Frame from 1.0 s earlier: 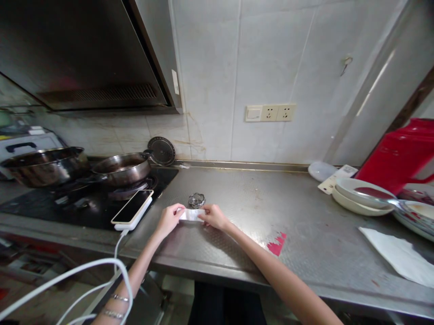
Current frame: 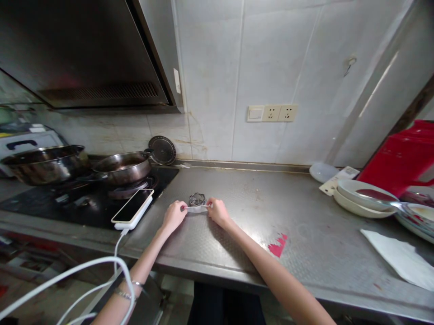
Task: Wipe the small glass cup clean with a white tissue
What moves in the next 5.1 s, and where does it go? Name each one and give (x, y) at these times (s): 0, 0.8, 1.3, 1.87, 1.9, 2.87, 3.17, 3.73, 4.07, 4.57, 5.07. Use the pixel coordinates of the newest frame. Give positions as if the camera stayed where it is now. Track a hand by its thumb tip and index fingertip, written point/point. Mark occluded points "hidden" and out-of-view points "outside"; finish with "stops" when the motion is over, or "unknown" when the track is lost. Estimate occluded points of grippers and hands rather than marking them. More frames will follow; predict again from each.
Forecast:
small clear glass cup: (197, 200) (198, 200) (197, 200) (212, 198) (215, 198) (252, 202) stops
small folded white tissue: (197, 209) (198, 207) (198, 207) (212, 205) (215, 205) (251, 209) (251, 209) (252, 210) (255, 213) (256, 200) (255, 197)
left hand: (186, 209)/(188, 210) (198, 209)/(195, 197) (195, 211)/(195, 194) (210, 208)/(210, 195) (212, 208)/(213, 194) (248, 212)/(248, 199) (249, 212)/(249, 199) (250, 213)/(249, 199) (249, 215)/(243, 194) (246, 202)/(245, 187) (253, 197)/(252, 196)
right hand: (210, 207)/(205, 206) (199, 214)/(202, 194) (199, 210)/(200, 195) (216, 208)/(215, 193) (219, 207)/(218, 192) (255, 212)/(253, 197) (256, 212)/(253, 197) (258, 213)/(256, 197) (262, 209)/(264, 208) (263, 199)/(264, 202) (259, 198)/(261, 201)

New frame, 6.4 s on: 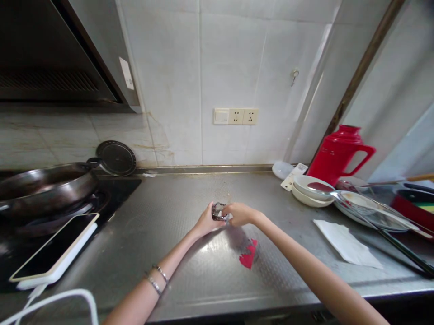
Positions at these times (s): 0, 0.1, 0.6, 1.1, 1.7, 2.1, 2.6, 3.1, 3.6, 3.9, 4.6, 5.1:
small clear glass cup: (218, 212) (218, 212) (217, 213) (218, 213) (219, 212) (218, 213) (221, 212) (218, 204) (219, 206) (220, 206) (218, 203) (217, 206)
small folded white tissue: (226, 216) (225, 216) (222, 215) (225, 218) (227, 218) (225, 218) (223, 214) (217, 205) (219, 208) (220, 208) (217, 203) (218, 208)
left hand: (225, 225)/(217, 203) (224, 225)/(218, 205) (224, 224)/(219, 205) (224, 225)/(219, 205) (224, 225)/(219, 206) (224, 224)/(219, 206) (223, 224)/(220, 203) (218, 212)/(213, 195) (219, 216)/(218, 196) (219, 215)/(219, 196) (219, 212)/(211, 193) (209, 187)/(223, 199)
right hand: (232, 222)/(224, 221) (231, 222)/(222, 222) (231, 221)/(220, 216) (231, 225)/(216, 222) (233, 224)/(225, 223) (230, 224)/(221, 219) (228, 224)/(225, 222) (222, 222)/(214, 220) (232, 213)/(230, 214) (233, 214)/(225, 213) (218, 215)/(220, 215) (227, 215)/(228, 217)

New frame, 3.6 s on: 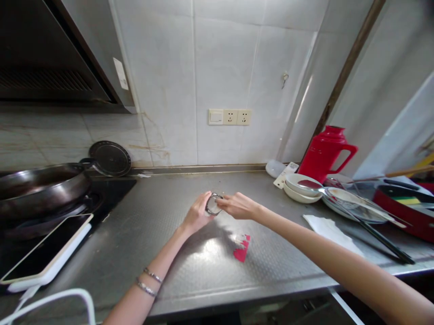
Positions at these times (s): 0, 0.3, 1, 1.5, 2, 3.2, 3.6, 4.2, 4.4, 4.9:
small clear glass cup: (214, 203) (215, 203) (212, 200) (211, 202) (207, 200) (210, 208) (205, 216) (207, 204) (207, 204) (204, 209)
small folded white tissue: (214, 205) (214, 205) (211, 200) (212, 205) (208, 201) (210, 210) (209, 208) (208, 206) (207, 206) (205, 211)
left hand: (214, 212)/(212, 194) (213, 212)/(213, 194) (213, 209)/(205, 190) (203, 185)/(217, 196) (203, 188)/(210, 191) (203, 188)/(216, 196) (213, 200)/(217, 207) (202, 193)/(207, 194) (202, 193)/(207, 194) (203, 189)/(213, 196)
right hand: (226, 209)/(224, 211) (226, 210)/(219, 210) (212, 211)/(214, 212) (220, 211)/(221, 213) (221, 212)/(214, 209) (220, 215)/(218, 216) unknown

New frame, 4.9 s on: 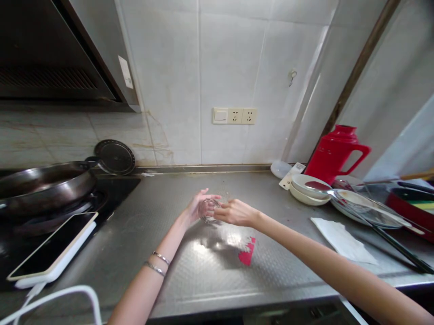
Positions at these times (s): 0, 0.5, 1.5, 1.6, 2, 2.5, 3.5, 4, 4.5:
small clear glass cup: (209, 210) (210, 199) (213, 210) (214, 211) (210, 201) (207, 200) (211, 199) (213, 200) hidden
small folded white tissue: (210, 212) (212, 204) (215, 214) (216, 214) (212, 204) (206, 202) (211, 202) (217, 199) (226, 197)
left hand: (208, 190)/(218, 196) (207, 189)/(212, 190) (212, 193)/(223, 202) (215, 195)/(222, 203) (206, 190)/(213, 192) (199, 190)/(209, 193) (206, 188)/(213, 191) (210, 193)/(213, 193) unknown
right hand: (220, 216)/(216, 218) (224, 210)/(215, 209) (222, 219)/(220, 219) (223, 215)/(225, 215) (227, 210)/(216, 207) (207, 213)/(204, 212) (222, 214)/(211, 210) (214, 206)/(214, 205) (227, 197)/(226, 198)

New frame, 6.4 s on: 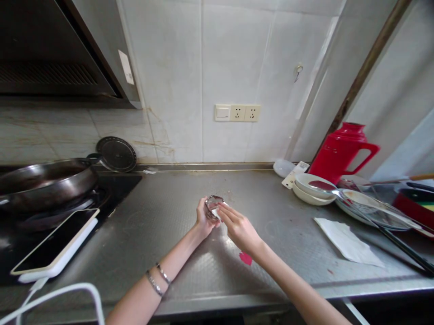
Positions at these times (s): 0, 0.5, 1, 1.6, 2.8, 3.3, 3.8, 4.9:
small clear glass cup: (214, 207) (215, 207) (217, 207) (224, 217) (215, 206) (216, 210) (218, 215) (215, 206)
small folded white tissue: (216, 214) (209, 220) (204, 215) (215, 206) (215, 216) (203, 215) (208, 211) (215, 217)
right hand: (230, 219)/(215, 212) (225, 228)/(209, 216) (214, 220)/(203, 211) (221, 212)/(212, 206) (231, 224)/(215, 210) (217, 222)/(204, 209) (216, 213)/(208, 210) (230, 222)/(214, 214)

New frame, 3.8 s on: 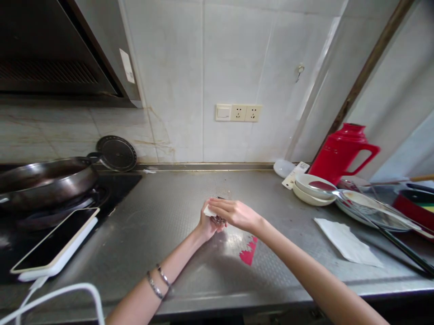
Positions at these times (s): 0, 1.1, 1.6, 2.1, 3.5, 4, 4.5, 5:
small clear glass cup: (218, 215) (215, 206) (216, 205) (220, 215) (218, 207) (219, 214) (215, 205) (215, 208)
small folded white tissue: (209, 211) (216, 217) (202, 215) (209, 205) (210, 223) (210, 204) (231, 190) (236, 204)
left hand: (212, 198)/(224, 211) (207, 197)/(220, 203) (211, 201)/(219, 202) (213, 199)/(226, 211) (209, 197)/(222, 204) (214, 200)/(227, 211) (207, 194)/(222, 196) (208, 194)/(219, 194)
right hand: (217, 213)/(209, 210) (231, 222)/(215, 214) (211, 221)/(200, 212) (218, 211)/(210, 205) (223, 229)/(207, 221) (219, 210)/(209, 204) (238, 193)/(229, 193) (235, 197)/(227, 201)

